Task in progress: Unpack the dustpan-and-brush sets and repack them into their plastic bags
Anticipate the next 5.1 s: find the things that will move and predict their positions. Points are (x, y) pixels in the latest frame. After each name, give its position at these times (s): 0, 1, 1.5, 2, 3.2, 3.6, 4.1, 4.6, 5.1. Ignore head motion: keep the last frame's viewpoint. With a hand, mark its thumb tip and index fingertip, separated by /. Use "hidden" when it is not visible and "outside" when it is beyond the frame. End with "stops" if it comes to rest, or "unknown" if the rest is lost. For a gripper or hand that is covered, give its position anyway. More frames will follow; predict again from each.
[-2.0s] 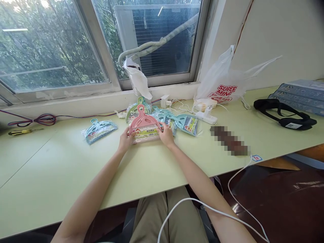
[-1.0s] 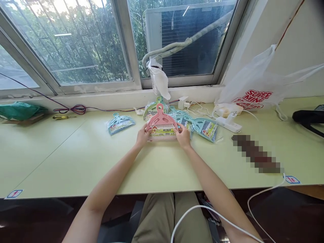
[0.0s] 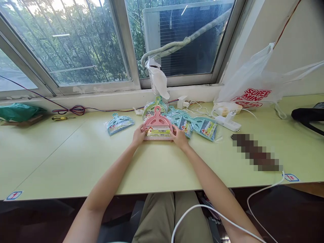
packaged pink dustpan-and-brush set: (158, 126) (158, 127) (157, 125) hidden (118, 123) stops
right hand: (169, 132)/(169, 125) (168, 133)/(169, 125) (167, 133)/(168, 125) (163, 134)/(163, 127) (174, 128)/(171, 124) (177, 131)/(173, 126) stops

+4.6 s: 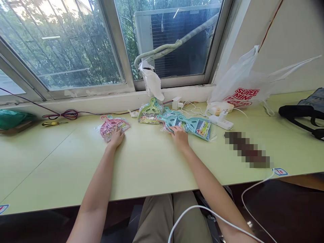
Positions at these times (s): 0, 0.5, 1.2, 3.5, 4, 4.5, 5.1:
teal dustpan: (176, 122) (176, 122) (176, 122) (177, 119) (168, 125) (156, 125) (154, 130)
teal brush with blue bristles: (175, 121) (175, 121) (175, 121) (176, 118) (166, 124) (155, 124) (152, 129)
colorful paper label: hidden hidden hidden hidden (174, 124) (164, 124) (173, 125)
clear plastic bag: (177, 124) (177, 124) (177, 124) (178, 120) (170, 125) (158, 126) (156, 131)
left hand: (123, 133)/(122, 129) (123, 134)/(122, 125) (127, 133)/(127, 127) (112, 129)/(103, 121) unknown
right hand: (171, 132)/(168, 128) (172, 132)/(169, 128) (172, 132)/(169, 128) (178, 127)/(172, 122) (167, 135)/(158, 132) (157, 141)/(149, 137) (169, 127)/(168, 126)

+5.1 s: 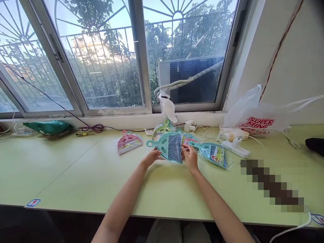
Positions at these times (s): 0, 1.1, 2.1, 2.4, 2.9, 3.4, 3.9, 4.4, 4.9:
colorful paper label: (186, 145) (207, 149) stops
clear plastic bag: (171, 148) (167, 145) (170, 149) (170, 149) (170, 150) (172, 153) (172, 153) (171, 154) (166, 154)
left hand: (162, 153)/(162, 149) (156, 149)/(156, 147) (159, 152)/(160, 149) (159, 152)/(159, 149) (159, 151)/(159, 149) (161, 153)/(162, 150) (162, 153)/(162, 150) (164, 151)/(165, 149) (162, 148)/(163, 150)
right hand: (182, 147)/(181, 146) (208, 148)/(204, 148) (184, 148)/(184, 144) (187, 152)/(181, 150) (180, 148)/(179, 150) (178, 154)/(179, 156) (179, 152)/(180, 154) (181, 148)/(184, 150) (183, 147)/(186, 149)

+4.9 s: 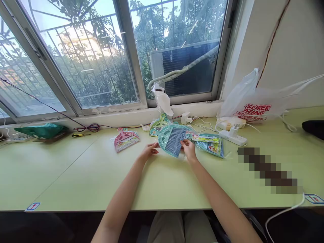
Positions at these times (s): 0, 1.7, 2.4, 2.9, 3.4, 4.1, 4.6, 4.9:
teal dustpan: (171, 140) (172, 142) (168, 143) (165, 144) (167, 143) (170, 143) stops
teal brush with blue bristles: (171, 138) (171, 141) (167, 142) (164, 144) (168, 144) (172, 145) (172, 146) (170, 150)
clear plastic bag: (161, 149) hidden (114, 142) stops
right hand: (179, 140)/(182, 141) (180, 141)/(183, 142) (176, 142)/(181, 142) (180, 139)/(181, 138) (167, 150)/(169, 145) (171, 147)/(172, 143) (170, 150)/(169, 147) (170, 150)/(170, 148)

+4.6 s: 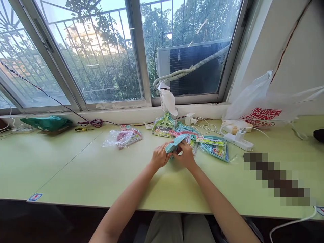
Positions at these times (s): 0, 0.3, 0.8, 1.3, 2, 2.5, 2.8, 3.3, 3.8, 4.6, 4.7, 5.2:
teal dustpan: (176, 143) (174, 142) (153, 142) (154, 150) (154, 162) (155, 161) (155, 161) (170, 168) (172, 167) (171, 166) (172, 165) (168, 146)
teal brush with blue bristles: (176, 146) (174, 150) (179, 150) (181, 165) (181, 163) (181, 164) (173, 163) (170, 164) (171, 165) (171, 163) (172, 162) (169, 144)
left hand: (171, 153)/(173, 142) (169, 152)/(172, 144) (141, 132)/(144, 137) unknown
right hand: (174, 150)/(173, 147) (174, 150)/(173, 148) (181, 141)/(181, 144) (175, 154)/(180, 159) (183, 147)/(184, 152) (183, 153)/(182, 152) (176, 151)/(175, 150) (174, 152)/(175, 150) (171, 153)/(172, 150) (171, 151)/(171, 147) (171, 150)/(172, 146) (200, 143)/(199, 135)

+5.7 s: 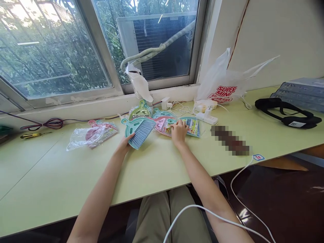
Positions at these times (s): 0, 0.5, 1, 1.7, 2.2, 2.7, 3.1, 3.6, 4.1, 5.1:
teal dustpan: (139, 132) (141, 133) (143, 133) (143, 132) (142, 132) (142, 132) (141, 131) (144, 132) (146, 132) (149, 131)
teal brush with blue bristles: (139, 130) (140, 131) (140, 130) (140, 129) (140, 129) (139, 129) (139, 128) (142, 129) (143, 129) (146, 128)
colorful paper label: (178, 122) (167, 124) (148, 131) (146, 133) (147, 131) (146, 132) (145, 134) (148, 135) (149, 134) (152, 133)
left hand: (136, 133)/(135, 131) (136, 134)/(136, 131) (140, 134)/(139, 132) (143, 136)/(141, 133) (140, 132)/(140, 131) (140, 133)/(140, 131) (141, 136)/(139, 130) (144, 137)/(141, 132) (144, 136)/(141, 128) (114, 130)/(112, 127)
right hand: (173, 126)/(170, 126) (174, 122)/(169, 120) (149, 136)/(147, 135) (147, 140)/(144, 137) (149, 136)/(146, 132) (147, 140)/(143, 136) (150, 136)/(148, 134) (154, 132)/(160, 129) (149, 136)/(151, 134) (153, 134)/(154, 133)

